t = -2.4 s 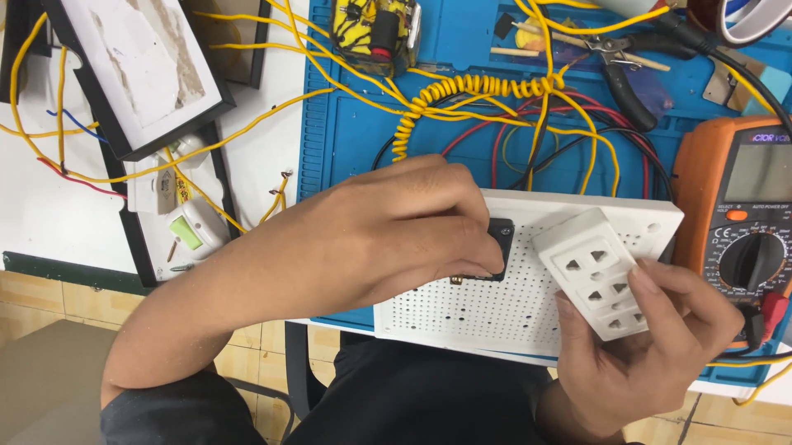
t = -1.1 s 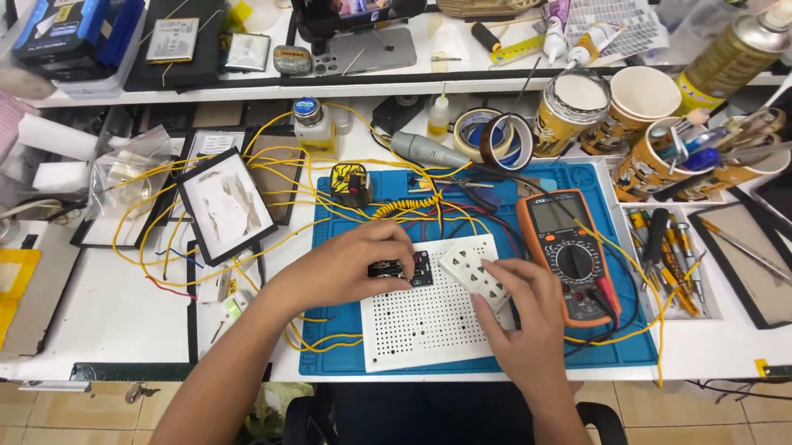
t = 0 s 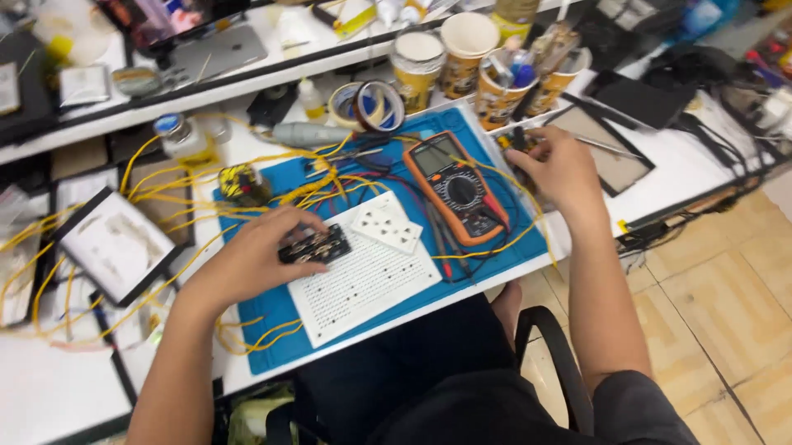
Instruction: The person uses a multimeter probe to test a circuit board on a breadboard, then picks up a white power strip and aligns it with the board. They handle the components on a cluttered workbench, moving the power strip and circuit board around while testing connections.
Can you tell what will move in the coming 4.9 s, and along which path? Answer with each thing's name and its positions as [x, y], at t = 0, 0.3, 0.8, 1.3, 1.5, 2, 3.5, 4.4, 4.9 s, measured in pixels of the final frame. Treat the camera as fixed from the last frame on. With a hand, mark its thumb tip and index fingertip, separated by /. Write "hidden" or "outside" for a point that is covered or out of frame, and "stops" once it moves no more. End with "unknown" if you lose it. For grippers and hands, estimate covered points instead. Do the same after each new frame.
white socket cover: [385, 227] [385, 227] [385, 227] [328, 181] [318, 184] stops
black socket base with brass contacts: [314, 246] [309, 253] [300, 259] [300, 259] [300, 259] [300, 259] [296, 257] stops
black-handled screwdriver: [519, 141] [522, 125] [405, 195] [342, 168] [340, 179] [328, 218] hidden hidden hidden
left hand: [322, 267]/[324, 235] [314, 279]/[313, 222] [279, 211]/[277, 180] [266, 211]/[273, 191] [272, 216]/[279, 196] [283, 226]/[292, 204] [329, 261]/[331, 234] [329, 261]/[316, 237] [329, 259]/[315, 234]
right hand: [516, 154]/[532, 136] [521, 147]/[527, 133] [390, 210]/[410, 211] [339, 202]/[354, 183] [325, 185]/[326, 182] [324, 229]/[325, 183] [323, 263]/[301, 254] [318, 264]/[295, 253] [320, 253]/[300, 244]

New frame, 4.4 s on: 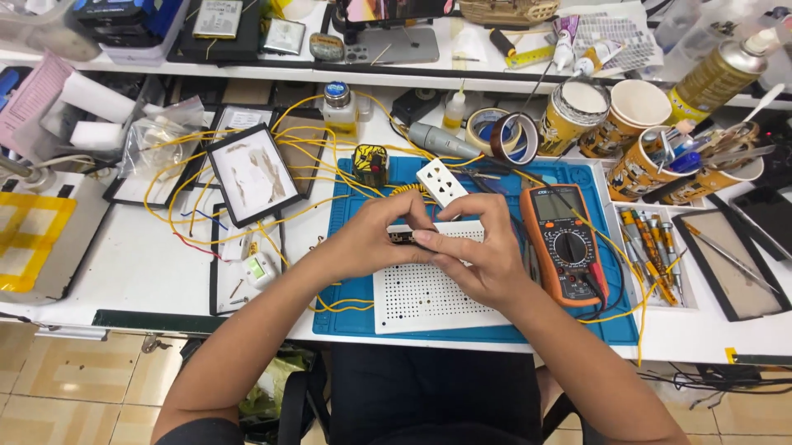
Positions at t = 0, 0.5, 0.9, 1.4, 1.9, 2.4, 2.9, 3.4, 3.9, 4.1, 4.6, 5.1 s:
left hand: [436, 257]/[434, 231] [435, 255]/[434, 228] [436, 251]/[442, 233] [433, 250]/[442, 232] [437, 261]/[433, 236] [435, 263]/[433, 241] [431, 263]/[436, 244] [432, 258]/[426, 240] [431, 263]/[425, 239] [424, 262]/[436, 245] [415, 258]/[435, 240] [416, 256]/[428, 245]
right hand: [434, 256]/[418, 237] [438, 247]/[425, 232] [440, 247]/[428, 234] [438, 239]/[433, 230] [426, 245]/[425, 236] [429, 243]/[427, 231] [429, 239]/[422, 225] [419, 252]/[421, 236] [421, 249]/[416, 235] [420, 250]/[412, 236] [419, 255]/[416, 240] [424, 248]/[416, 231]

